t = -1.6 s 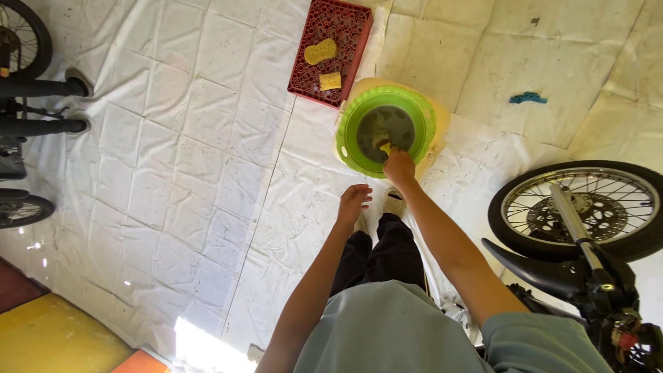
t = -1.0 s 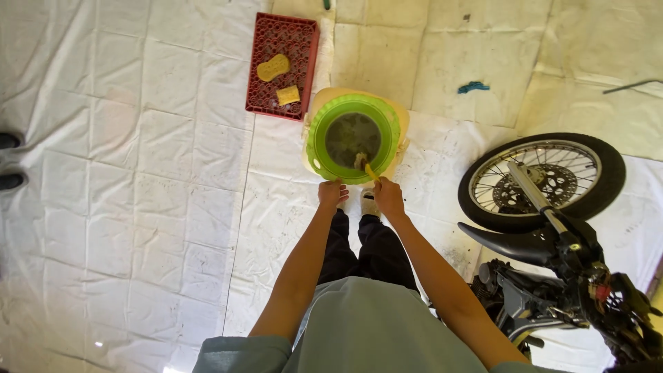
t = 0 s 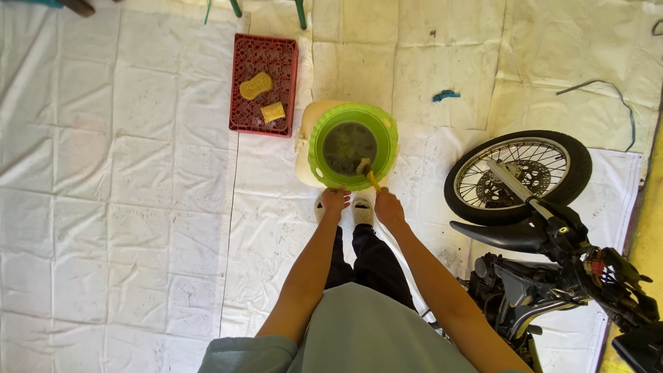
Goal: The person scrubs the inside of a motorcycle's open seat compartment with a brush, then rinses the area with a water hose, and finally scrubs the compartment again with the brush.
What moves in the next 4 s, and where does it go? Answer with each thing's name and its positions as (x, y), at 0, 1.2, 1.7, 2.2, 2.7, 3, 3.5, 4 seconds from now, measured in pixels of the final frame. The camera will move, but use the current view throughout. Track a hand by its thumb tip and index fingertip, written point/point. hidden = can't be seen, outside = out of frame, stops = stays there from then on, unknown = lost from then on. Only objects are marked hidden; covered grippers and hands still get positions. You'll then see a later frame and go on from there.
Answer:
yellow-handled brush: (371, 176) (520, 279) outside outside outside outside outside outside
left hand: (343, 186)/(341, 188) (477, 257)/(478, 255) (502, 303)/(500, 302) (503, 348)/(502, 341) outside outside outside outside
right hand: (379, 189)/(381, 193) (509, 299)/(489, 293) outside/(462, 366) outside outside outside outside outside

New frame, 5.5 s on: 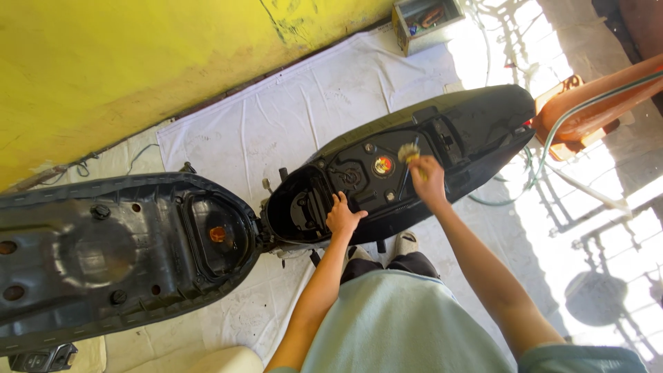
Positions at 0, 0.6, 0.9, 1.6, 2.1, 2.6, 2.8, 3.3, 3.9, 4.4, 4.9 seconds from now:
yellow-handled brush: (414, 161) (410, 173) (416, 152) (404, 194) (420, 158) (412, 177) (426, 144) (400, 189) (427, 171) (379, 135) (430, 167)
left hand: (366, 213)/(341, 192) (365, 211)/(340, 190) (365, 210)/(340, 189) (365, 208)/(340, 188) (365, 213)/(340, 192) (364, 212)/(337, 192) (364, 211)/(337, 192) (372, 212)/(329, 194) (372, 207)/(324, 195) (376, 207)/(329, 195) (377, 206)/(330, 195)
right hand: (414, 168)/(409, 170) (408, 181)/(403, 183) (414, 157)/(411, 156) (405, 195)/(403, 197) (421, 162)/(418, 161) (413, 187)/(409, 185) (423, 154)/(421, 153) (399, 196)/(400, 196) (429, 174)/(422, 172) (382, 140)/(378, 138) (436, 173)/(430, 171)

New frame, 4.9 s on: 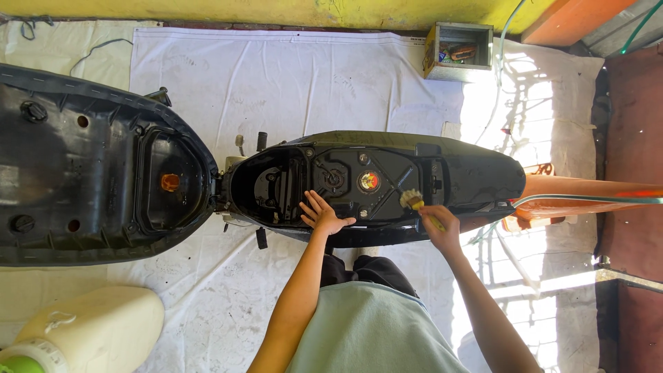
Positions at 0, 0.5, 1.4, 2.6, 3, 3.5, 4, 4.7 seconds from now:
yellow-handled brush: (420, 206) (382, 159) (397, 178) (423, 171) (380, 222) (420, 178) (378, 225) (415, 216)
right hand: (422, 214)/(418, 210) (382, 165)/(379, 161) (398, 185)/(394, 181) (422, 171)/(422, 170) (373, 224)/(374, 226) (412, 182)/(412, 184) (372, 232)/(372, 231) (408, 215)/(409, 216)

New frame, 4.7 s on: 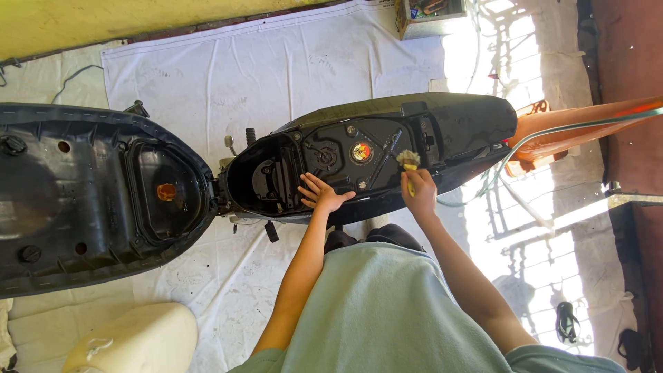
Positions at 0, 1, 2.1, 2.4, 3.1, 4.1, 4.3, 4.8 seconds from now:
yellow-handled brush: (410, 170) (409, 142) (413, 170) (410, 142) (387, 197) (419, 165) (419, 164) (406, 180)
right hand: (404, 171)/(405, 172) (401, 145)/(401, 144) (408, 177)/(406, 176) (406, 149)/(406, 148) (385, 207)/(383, 205) (409, 175)/(414, 170) (410, 175)/(418, 167) (407, 187)/(406, 183)

